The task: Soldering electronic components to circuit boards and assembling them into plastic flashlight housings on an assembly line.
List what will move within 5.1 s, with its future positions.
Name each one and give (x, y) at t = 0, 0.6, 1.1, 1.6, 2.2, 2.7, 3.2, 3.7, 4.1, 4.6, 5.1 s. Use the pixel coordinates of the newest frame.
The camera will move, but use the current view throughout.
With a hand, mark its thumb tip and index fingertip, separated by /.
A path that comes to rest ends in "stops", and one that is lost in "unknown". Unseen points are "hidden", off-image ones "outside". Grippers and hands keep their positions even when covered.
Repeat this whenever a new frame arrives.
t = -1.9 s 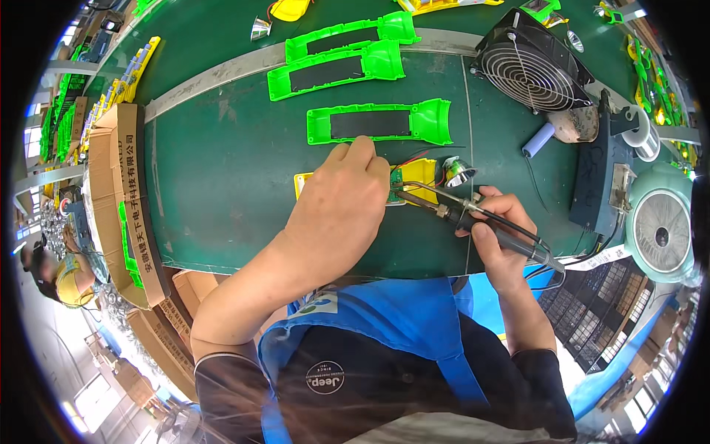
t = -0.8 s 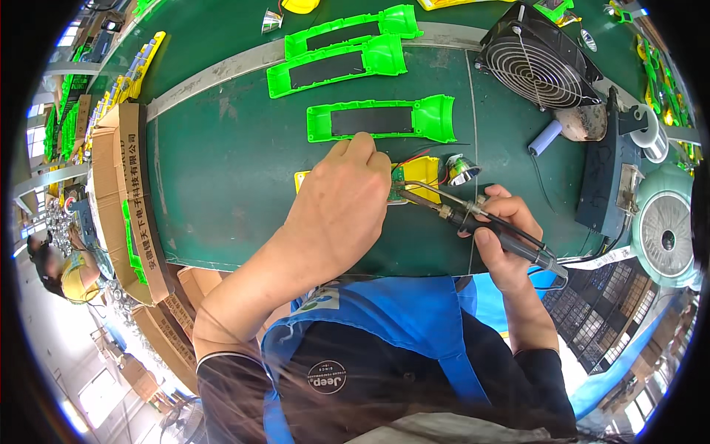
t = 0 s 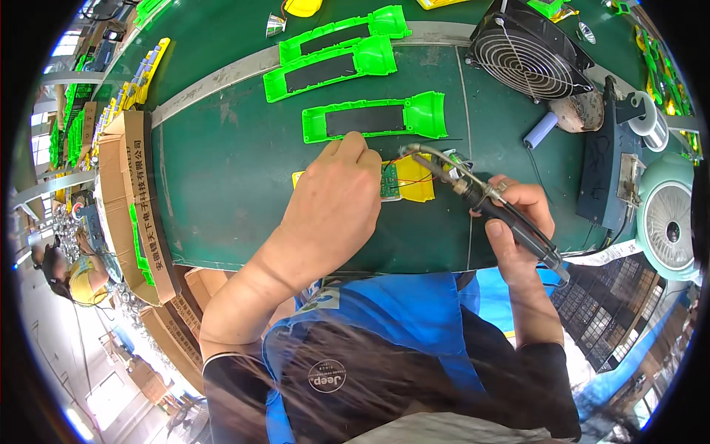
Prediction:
soldering iron: (499, 213) (496, 156) (456, 125) (488, 180) (470, 184) (470, 186) (488, 178) (496, 182) (495, 178) (487, 126) (448, 169)
yellow flashlight housing with circuit board: (390, 180) (393, 181) (343, 233) (331, 224) stops
green flashlight shell with solar panel: (372, 119) (372, 119) (367, 120) (402, 173) (406, 175) (406, 175) (406, 175) (406, 175) (406, 175) (406, 175) (369, 189)
left hand: (367, 182)/(366, 178) (371, 182)/(367, 179) (407, 188)/(401, 181) (335, 174)/(335, 168) (351, 182)/(350, 177) (348, 183)/(348, 178) (349, 176)/(346, 180) (347, 175)/(346, 178) (347, 179)/(347, 179) (351, 207)/(353, 194) (367, 207)/(371, 201)
right hand: (486, 221)/(498, 197) (480, 159)/(492, 135) (418, 117)/(430, 87) (475, 176)/(485, 157) (456, 179)/(459, 172) (457, 182)/(460, 173) (484, 177)/(482, 162) (495, 181)/(491, 163) (498, 179)/(493, 164) (495, 131)/(491, 109) (447, 168)/(446, 147)

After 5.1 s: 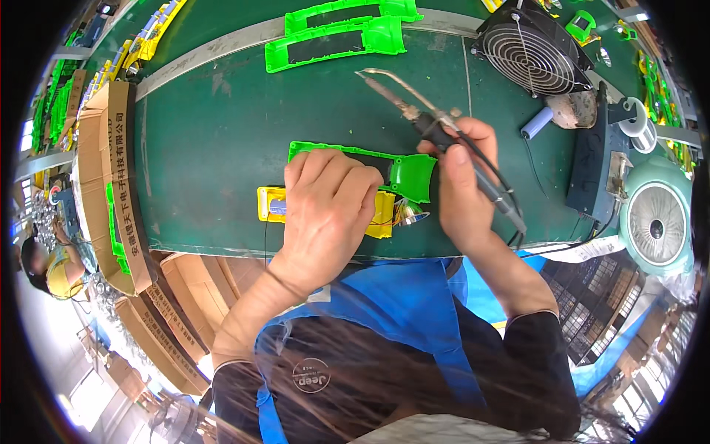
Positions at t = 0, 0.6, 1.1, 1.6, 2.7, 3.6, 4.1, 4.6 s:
soldering iron: (453, 150) (497, 149) (484, 154) (516, 172) (479, 167) (458, 189) (453, 197) (479, 187)
left hand: (367, 185)/(373, 178) (363, 174)/(364, 176) (367, 171)/(364, 174) (365, 175)/(366, 173) (283, 237)/(251, 202) (329, 212)/(333, 210) (330, 211)/(332, 210) (335, 214)/(334, 211)
right hand: (454, 147)/(450, 129) (486, 144)/(482, 140) (466, 157)/(466, 149) (519, 168)/(512, 157) (480, 169)/(487, 145) (455, 178)/(453, 170) (445, 196)/(446, 182) (475, 184)/(470, 170)

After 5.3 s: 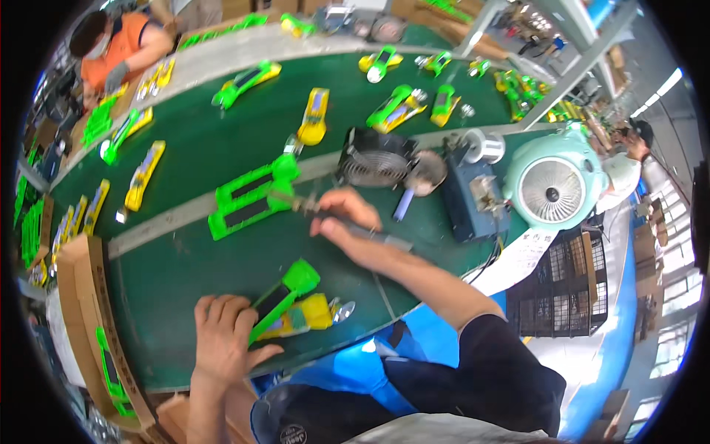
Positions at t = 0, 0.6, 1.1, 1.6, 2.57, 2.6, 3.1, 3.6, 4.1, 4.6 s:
soldering iron: (338, 220) (452, 188) (469, 183) (443, 190) (446, 205) stops
yellow flashlight housing with circuit board: (294, 320) (292, 279) (225, 138) (259, 263) (294, 278) (295, 278) (297, 279) (285, 282) (220, 253) (252, 139)
green flashlight shell with solar panel: (277, 300) (270, 276) (208, 138) (241, 266) (290, 309) (291, 309) (294, 313) (271, 300) (198, 265) (236, 138)
green flashlight shell with solar panel: (251, 211) (251, 211) (251, 211) (251, 211) (251, 211) (251, 211) (251, 211) (251, 211) (268, 210) (292, 257)
left hand: (267, 340)/(254, 319) (273, 314)/(253, 297) (214, 169)/(192, 153) (263, 307)/(238, 266) (282, 275)/(280, 263) (282, 275)/(279, 264) (289, 279)/(283, 268) (277, 309)/(245, 301) (210, 296)/(183, 260) (237, 157)/(235, 129)
right hand: (320, 226)/(320, 210) (471, 199)/(459, 194) (485, 197)/(477, 189) (441, 183)/(435, 190) (307, 272)/(307, 265) (307, 271)/(307, 264) (307, 273)/(304, 264) (324, 297)/(310, 274) (292, 223)/(291, 218) (450, 226)/(437, 213)

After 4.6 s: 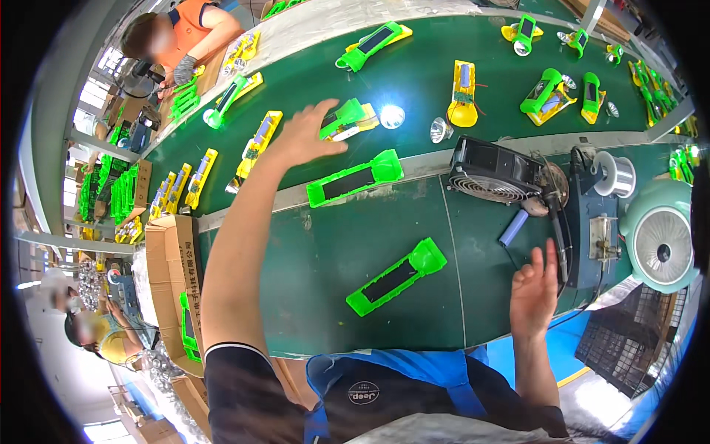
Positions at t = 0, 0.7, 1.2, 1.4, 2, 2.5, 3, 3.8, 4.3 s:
soldering iron: (558, 239) (577, 244) (428, 245) (478, 230) (479, 314) (475, 318) (463, 328) (465, 325) (462, 282)
yellow flashlight housing with circuit board: (353, 125) (345, 139) stops
green flashlight shell with solar panel: (336, 120) (352, 134) (370, 151) stops
yellow flashlight housing with circuit board: (463, 94) (386, 78) (342, 318) (364, 306) (374, 310) stops
left hand: (338, 141)/(334, 109) (382, 85)/(377, 58) (373, 347)/(333, 302) (392, 336)/(367, 289) (375, 294)/(374, 289) (379, 305)/(377, 301) (380, 309)/(378, 307) (381, 311)/(379, 306) (371, 310)/(370, 306)
right hand: (557, 265)/(549, 239) (584, 285)/(579, 244) (412, 233)/(413, 220) (521, 252)/(492, 207) (483, 309)/(485, 301) (477, 314)/(482, 303) (456, 322)/(466, 314) (461, 322)/(471, 310) (453, 290)/(470, 267)

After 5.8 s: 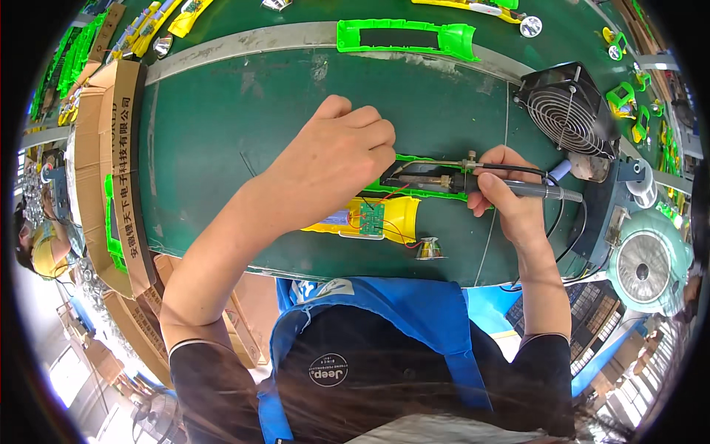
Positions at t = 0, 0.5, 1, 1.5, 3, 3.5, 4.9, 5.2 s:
soldering iron: (494, 186) (485, 189) (491, 190) (522, 196) (520, 202) (514, 204) (509, 214) (511, 226)
green flashlight shell with solar panel: (427, 178) (427, 178) (427, 178) (427, 178) (396, 184) stops
left hand: (364, 170)/(370, 164) (363, 169)/(370, 165) (363, 167)/(367, 165) (362, 167)/(367, 166) (399, 190)/(406, 190) (405, 186)/(405, 186) (282, 161)/(288, 146) (326, 211)/(329, 210)
right hand: (478, 172)/(479, 170) (471, 179)/(472, 174) (481, 178)/(479, 172) (535, 200)/(527, 184) (528, 191)/(519, 187) (500, 198)/(502, 192) (526, 223)/(518, 203) (522, 229)/(514, 212)

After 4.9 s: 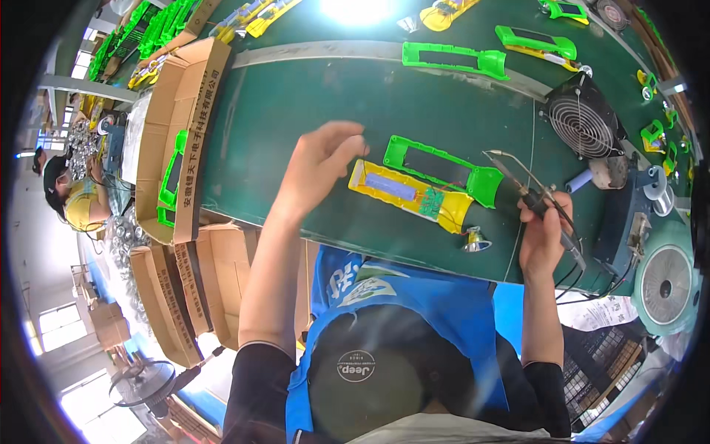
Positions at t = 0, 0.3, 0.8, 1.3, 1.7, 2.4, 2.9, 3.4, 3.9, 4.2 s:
soldering iron: (538, 208) (539, 217) (529, 211) (517, 219) (512, 222) (529, 219) (536, 138) (532, 170) (528, 180) (538, 163)
green flashlight shell with solar panel: (442, 170) (442, 170) (442, 170) (442, 170) (442, 170) (442, 170) (437, 189) (386, 13) outside outside
green flashlight shell with solar panel: (455, 59) (455, 59) (455, 59) (455, 59) (455, 59) (455, 59) (455, 59) (495, 142) (488, 156) (486, 150)
yellow flashlight housing with circuit board: (408, 195) (408, 195) (408, 195) (408, 195) (408, 195) (408, 195) (423, 213) (387, 24) (401, 3) (401, 3)
yellow flashlight housing with circuit board: (447, 11) (447, 11) (447, 11) (447, 11) (447, 11) (447, 11) (447, 11) (447, 11) (490, 21) (400, 74)
left hand: (356, 139)/(360, 133) (388, 180)/(392, 178) (395, 212)/(412, 205) (415, 211)/(422, 206) (413, 210)/(421, 204) (416, 210)/(423, 204) (391, 205)/(401, 173) (369, 41)/(346, 14) (493, 34)/(498, 10) (416, 98)/(415, 62)
right hand: (552, 212)/(545, 200) (549, 219)/(542, 207) (537, 203)/(527, 200) (516, 210)/(515, 207) (508, 216)/(509, 210) (535, 215)/(530, 208) (516, 133)/(536, 111) (511, 170)/(529, 151) (508, 187)/(526, 166) (527, 170)/(538, 151)

